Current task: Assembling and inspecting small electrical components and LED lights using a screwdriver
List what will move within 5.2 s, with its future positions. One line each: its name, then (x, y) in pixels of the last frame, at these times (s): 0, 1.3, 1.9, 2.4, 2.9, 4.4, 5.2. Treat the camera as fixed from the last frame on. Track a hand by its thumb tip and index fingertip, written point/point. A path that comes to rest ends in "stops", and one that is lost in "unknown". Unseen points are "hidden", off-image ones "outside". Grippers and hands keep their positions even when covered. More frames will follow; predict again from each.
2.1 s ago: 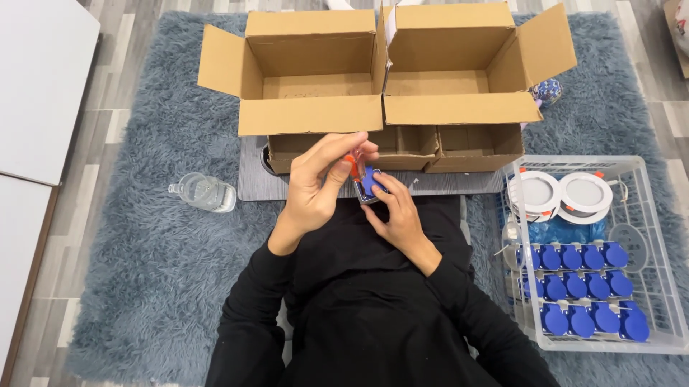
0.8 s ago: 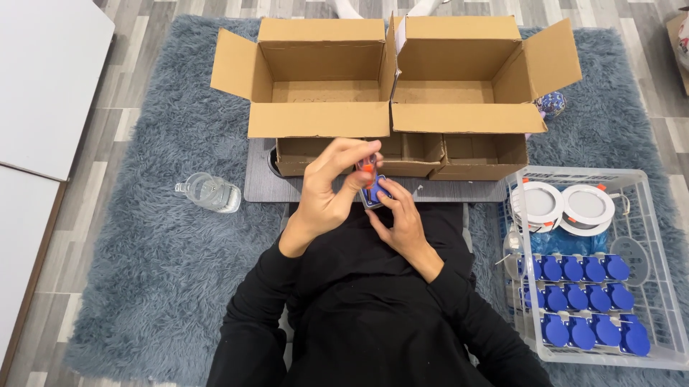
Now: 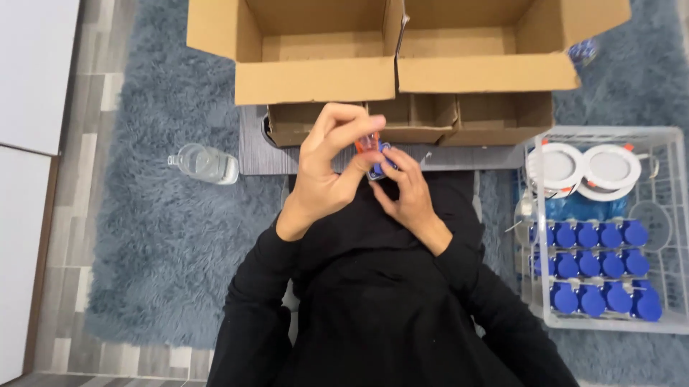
orange-handled screwdriver: (368, 144) (373, 143) (378, 161) (369, 156) (272, 113) (255, 140) (298, 184)
small open cardboard box: (306, 123) (306, 123) (306, 123) (306, 123) (306, 123) (320, 132) (319, 130)
small metal screw: hidden hidden hidden hidden hidden (328, 117) (393, 194)
left hand: (382, 153)/(385, 116) (387, 158)/(391, 120) (383, 164)/(394, 131) (375, 163)/(381, 125) (281, 118)/(238, 86) (263, 137)/(190, 130) (304, 195)/(226, 160)
right hand: (371, 178)/(382, 162) (372, 177)/(383, 160) (371, 178)/(382, 161) (372, 176)/(383, 159) (373, 176)/(383, 159) (374, 180)/(384, 160) (389, 196)/(375, 183)

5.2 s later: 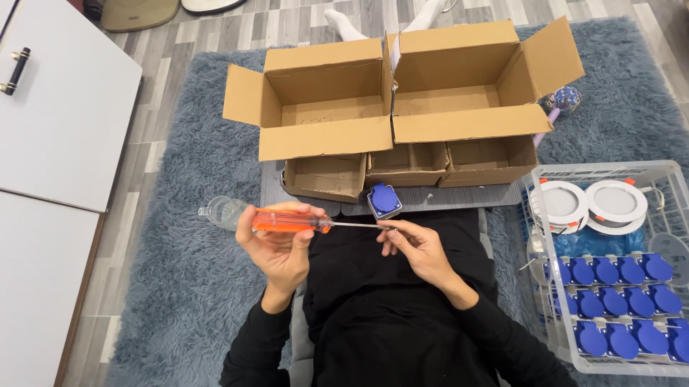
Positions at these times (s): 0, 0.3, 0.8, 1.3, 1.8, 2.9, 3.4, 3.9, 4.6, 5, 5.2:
orange-handled screwdriver: (307, 223) (308, 222) (317, 222) (310, 221) (292, 203) (331, 164) (356, 158) (362, 162) (360, 162) (358, 154) (358, 156)
small metal screw: (391, 228) (393, 230) (391, 235) (377, 241) (357, 215) hidden hidden hidden hidden hidden hidden
left hand: (311, 229)/(247, 201) (310, 229)/(248, 201) (325, 228)/(269, 193) (318, 227)/(262, 190) (300, 207)/(239, 174) (346, 170)/(305, 130) (376, 169)/(354, 129) (359, 156)/(370, 130) (359, 160)/(368, 132) (366, 157)/(367, 129) (365, 157)/(364, 129)
right hand: (391, 232)/(378, 222) (389, 235)/(380, 224) (384, 240)/(380, 229) (367, 252)/(365, 230) (375, 220)/(374, 213) (375, 210)/(383, 210) (375, 211)/(383, 210) (376, 213)/(383, 211) stops

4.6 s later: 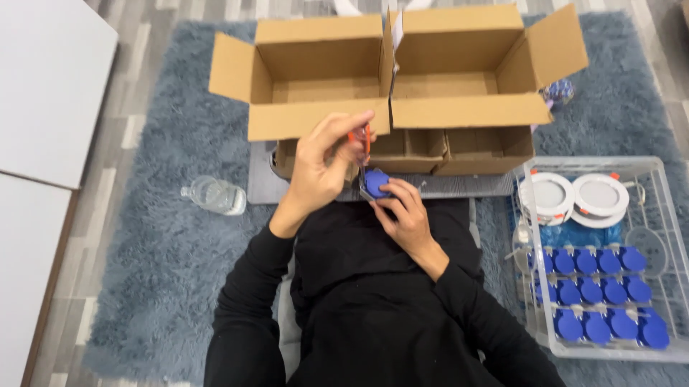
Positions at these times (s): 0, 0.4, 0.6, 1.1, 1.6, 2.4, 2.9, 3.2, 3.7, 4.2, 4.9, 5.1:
orange-handled screwdriver: (363, 144) (357, 134) (356, 135) (355, 140) (358, 141) (365, 145) (365, 142) (360, 141) (345, 153) (330, 243) (367, 261) (358, 245)
blue and white electrical socket: (376, 185) (373, 179) (373, 177) (374, 183) (374, 183) (375, 183) (374, 181) (375, 181) (374, 183) (372, 183) (387, 203) (388, 223)
left hand: (362, 141)/(373, 112) (369, 139)/(372, 108) (367, 139)/(369, 108) (374, 148)/(369, 111) (374, 150)/(368, 110) (380, 154)/(375, 118) (381, 152)/(374, 113) (372, 155)/(364, 109) (359, 160)/(351, 118) (347, 240)/(355, 228) (365, 274)/(375, 262) (355, 232)/(364, 214)
right hand: (371, 198)/(379, 198) (371, 196)/(379, 198) (372, 197)/(380, 200) (371, 198)/(379, 201) (370, 198)/(379, 200) (372, 197)/(379, 200) (372, 197)/(379, 199) (372, 197)/(380, 200) (372, 198)/(379, 200) (377, 198)/(382, 190) (389, 217)/(400, 176) (391, 241)/(393, 198)

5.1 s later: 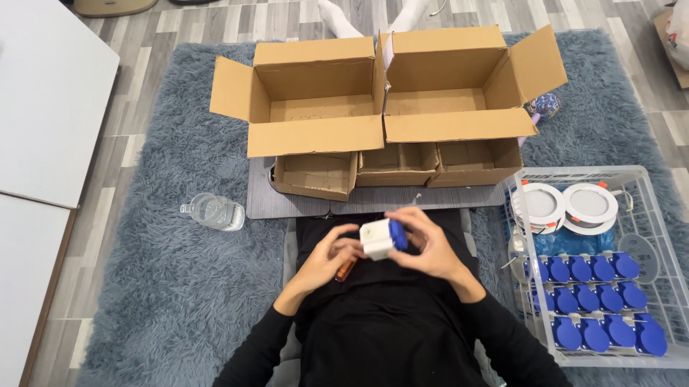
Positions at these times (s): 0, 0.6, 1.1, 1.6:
blue and white electrical socket: (382, 239) (383, 247) (378, 252) (383, 244)
left hand: (351, 248)/(359, 230) (381, 267)/(375, 228) (374, 259)/(373, 231) (380, 264)/(382, 241)
right hand: (386, 256)/(387, 214) (389, 248)/(385, 222) (383, 273)/(377, 235) (387, 256)/(384, 223)

